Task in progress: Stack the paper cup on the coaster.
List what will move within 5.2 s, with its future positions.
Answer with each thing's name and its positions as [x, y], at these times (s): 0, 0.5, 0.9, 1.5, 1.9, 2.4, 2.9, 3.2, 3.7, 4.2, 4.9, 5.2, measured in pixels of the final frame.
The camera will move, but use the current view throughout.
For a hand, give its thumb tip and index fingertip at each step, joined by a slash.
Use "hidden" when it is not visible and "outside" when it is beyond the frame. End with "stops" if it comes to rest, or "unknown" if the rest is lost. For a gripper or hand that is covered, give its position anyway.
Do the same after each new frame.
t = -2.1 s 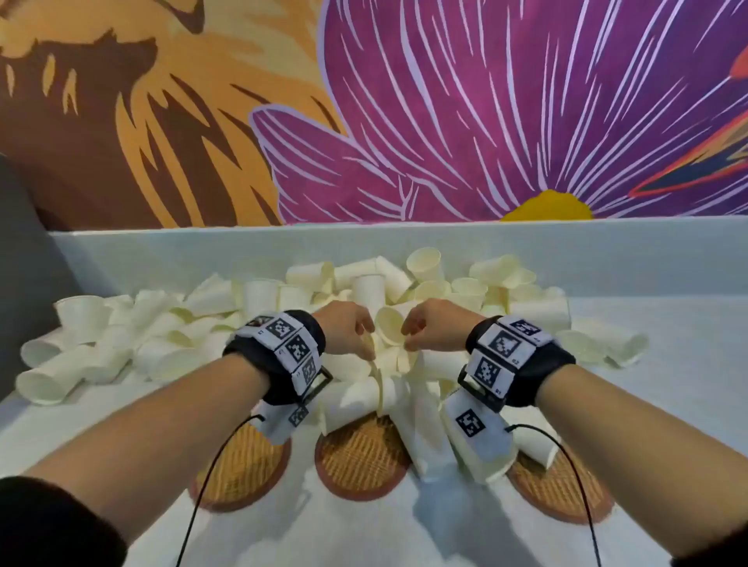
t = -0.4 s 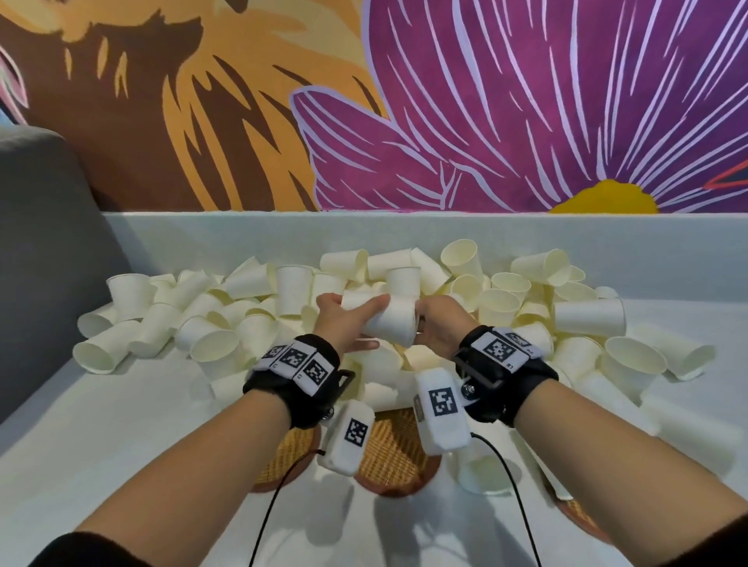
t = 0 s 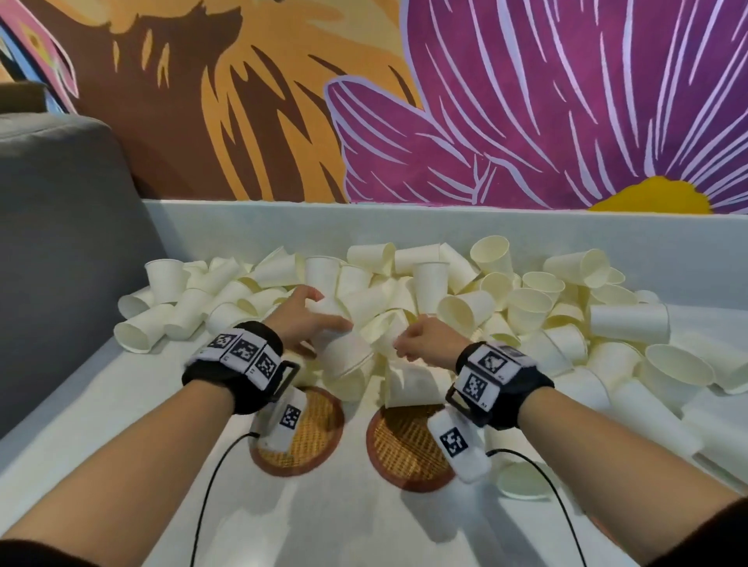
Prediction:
white paper cup: [339, 345] [294, 406] hidden hidden hidden hidden hidden hidden [300, 409] stops
white paper cup: [415, 383] [394, 387] [393, 347] [412, 351] [429, 340] [415, 410] stops
white paper cup: hidden hidden hidden hidden hidden hidden hidden hidden hidden [429, 315] [483, 341] hidden
white paper cup: hidden hidden hidden hidden hidden hidden hidden hidden hidden [508, 367] [516, 331] [568, 366]
left hand: [350, 324]/[324, 298] [313, 406]/[310, 370] [412, 356]/[390, 321] [416, 334]/[394, 325] [425, 314]/[415, 326] [433, 406]/[428, 369] [403, 322]/[383, 321] [373, 382]/[353, 347] [387, 336]/[358, 316] [437, 309]/[432, 300] [508, 284]/[492, 294] [538, 329]/[552, 327]
right hand: [393, 345]/[396, 353] [399, 412]/[385, 359] [397, 318]/[399, 339] [493, 364]/[513, 351] [461, 314]/[454, 320] [485, 373]/[497, 370] [508, 419]/[521, 407] [494, 432]/[510, 411] [503, 439]/[520, 426] [504, 331]/[519, 347] [514, 311]/[524, 298] [559, 361]/[571, 336]

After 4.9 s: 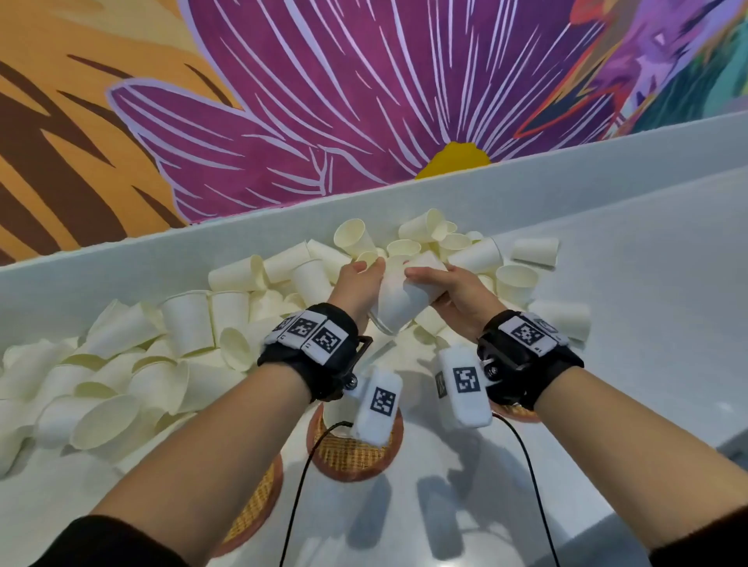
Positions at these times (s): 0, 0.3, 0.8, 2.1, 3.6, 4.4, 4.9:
white paper cup: [407, 293] [453, 305] [527, 325] [479, 358] [478, 369] stops
white paper cup: hidden hidden [512, 368] [433, 276] [307, 299] [220, 463] [225, 461]
white paper cup: hidden hidden hidden hidden hidden [369, 334] [357, 321]
left hand: [385, 256]/[374, 270] [420, 286]/[429, 280] [485, 360]/[496, 331] [425, 302]/[408, 296] [285, 268]/[275, 293] [243, 454]/[218, 418] [295, 393]/[276, 371]
right hand: [401, 276]/[402, 263] [448, 304]/[446, 281] [522, 325]/[526, 294] [473, 363]/[460, 323] [375, 292]/[378, 288] [362, 297]/[364, 294] [373, 291]/[377, 297]

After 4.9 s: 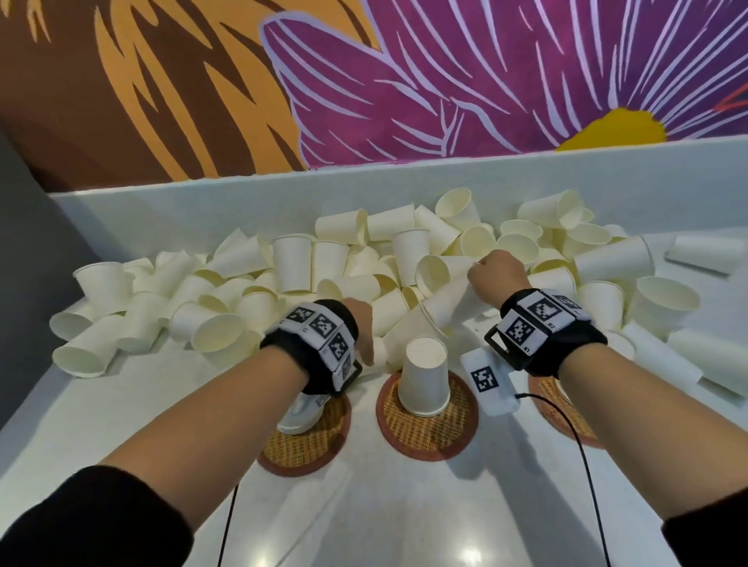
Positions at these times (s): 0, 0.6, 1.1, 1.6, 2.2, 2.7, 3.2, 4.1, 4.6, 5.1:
white paper cup: [453, 302] [459, 272] [433, 258] hidden hidden hidden hidden hidden hidden hidden
white paper cup: [374, 354] [378, 260] [380, 239] [391, 257] [369, 247] [388, 273] [427, 332] [438, 382] stops
white paper cup: hidden hidden hidden hidden hidden hidden hidden hidden [449, 289] [455, 269]
white paper cup: hidden hidden hidden hidden hidden hidden hidden hidden [415, 334] [390, 277]
left hand: [375, 356]/[361, 329] [393, 282]/[369, 247] [383, 213]/[350, 219] [379, 242]/[366, 253] [350, 231]/[343, 247] [383, 248]/[363, 259] [443, 324]/[436, 295] [469, 302]/[453, 308] [410, 370]/[401, 319] [386, 291]/[379, 266]
right hand: [479, 273]/[483, 281] [495, 263]/[485, 265] [456, 254]/[439, 253] [442, 311]/[450, 313] [464, 265]/[460, 268] [435, 264]/[415, 265] [461, 333]/[474, 298] [480, 306]/[488, 306] [486, 279]/[480, 279] [492, 259]/[488, 258]

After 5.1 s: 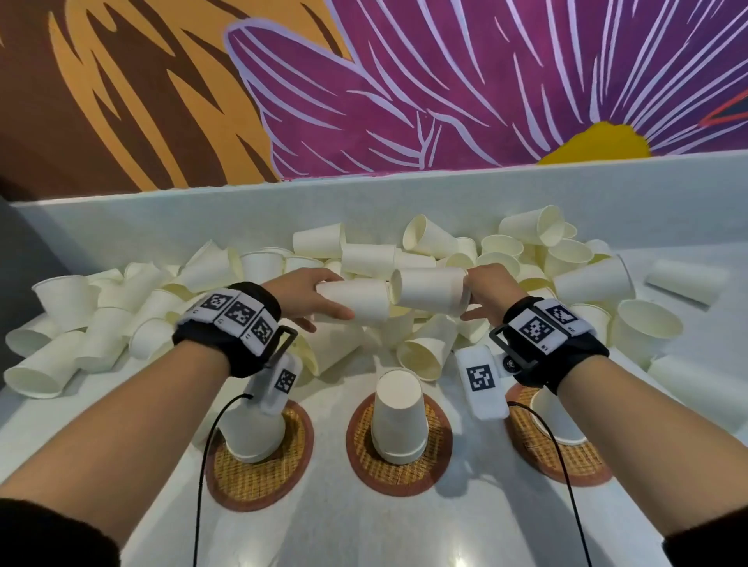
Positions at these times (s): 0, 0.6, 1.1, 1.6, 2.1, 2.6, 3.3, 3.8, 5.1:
white paper cup: [399, 413] [399, 413] [399, 413] [399, 413] [399, 413] [399, 413] [382, 368] [394, 402] [393, 411]
white paper cup: [354, 300] [394, 301] [555, 344] [608, 413] [583, 408] [568, 403] [538, 394] stops
white paper cup: hidden hidden hidden hidden hidden hidden [404, 313] [404, 313] [363, 268]
white paper cup: hidden hidden hidden hidden hidden hidden [436, 340] [436, 340] [435, 259]
left hand: [351, 314]/[347, 285] [403, 286]/[385, 275] [526, 288]/[493, 277] [610, 374]/[596, 338] [510, 316]/[508, 300] [401, 316]/[392, 306] [387, 375]/[373, 346] [375, 435]/[393, 376] [385, 263]/[356, 239]
right hand: [466, 279]/[463, 277] [434, 283]/[416, 284] [541, 294]/[535, 316] [592, 280]/[576, 331] [557, 353]/[571, 359] [444, 319]/[448, 323] [385, 399]/[390, 362] [417, 427]/[402, 384] [460, 272]/[451, 267]

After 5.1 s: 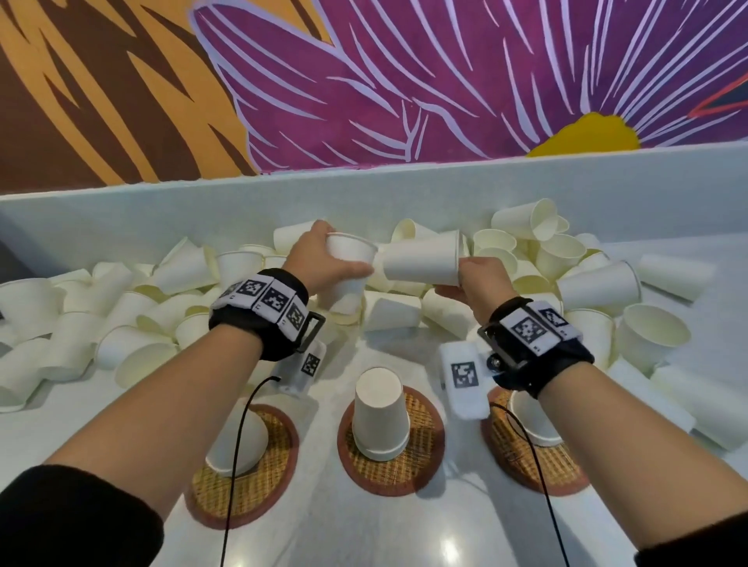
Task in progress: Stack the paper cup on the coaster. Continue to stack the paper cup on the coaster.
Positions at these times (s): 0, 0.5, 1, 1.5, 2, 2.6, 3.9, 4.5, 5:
white paper cup: [347, 269] [402, 276] [373, 264] [380, 281] [360, 261] [178, 348] hidden hidden hidden
white paper cup: hidden hidden hidden hidden [304, 246] [164, 299] [237, 437] stops
white paper cup: hidden hidden hidden hidden hidden hidden [211, 393] [168, 306] [275, 261]
white paper cup: hidden hidden hidden hidden hidden hidden hidden [279, 293] [305, 259]
left hand: [371, 263]/[340, 238] [379, 321]/[389, 236] [384, 305]/[374, 206] [331, 363]/[315, 326] [297, 214]/[280, 244] [190, 280]/[139, 261] [210, 424]/[210, 375] [181, 273]/[154, 252] [258, 227]/[232, 241]
right hand: [449, 272]/[439, 266] [419, 281]/[415, 280] [367, 243]/[365, 261] [412, 270]/[408, 272] [382, 256]/[373, 262] [251, 363]/[251, 345] [247, 360]/[239, 348] [294, 264]/[302, 275] [300, 246]/[286, 250]

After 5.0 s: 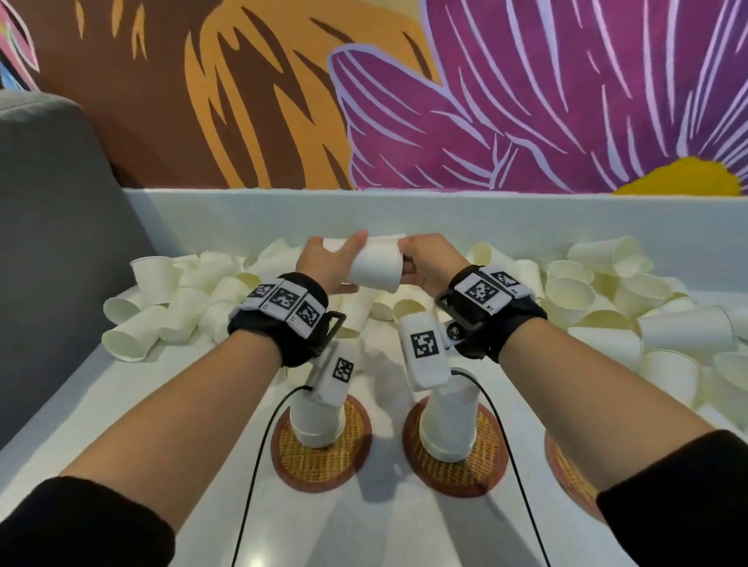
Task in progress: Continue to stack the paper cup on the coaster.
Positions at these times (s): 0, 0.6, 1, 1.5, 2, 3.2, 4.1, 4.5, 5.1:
white paper cup: [368, 263] [385, 258] [404, 265] [460, 373] [452, 411] stops
white paper cup: hidden hidden hidden [515, 326] [572, 320] [623, 429] stops
white paper cup: hidden [459, 332] [459, 332] hidden hidden [466, 328] [469, 299] [455, 272] [501, 233]
white paper cup: hidden hidden hidden hidden hidden [582, 301] [552, 281] [540, 273] hidden
left hand: [364, 231]/[335, 242] [371, 236]/[372, 257] [389, 242]/[384, 269] [491, 374]/[489, 333] [508, 331]/[497, 327] [463, 330]/[450, 323] [452, 282]/[462, 277] [442, 243]/[454, 249] [514, 276]/[485, 242]
right hand: [397, 251]/[384, 254] [486, 340]/[496, 327] [506, 358]/[514, 346] [496, 308]/[512, 303] [537, 307]/[558, 278] [585, 366]/[606, 342] [539, 320]/[549, 313] [573, 263]/[565, 250] [513, 266]/[499, 248]

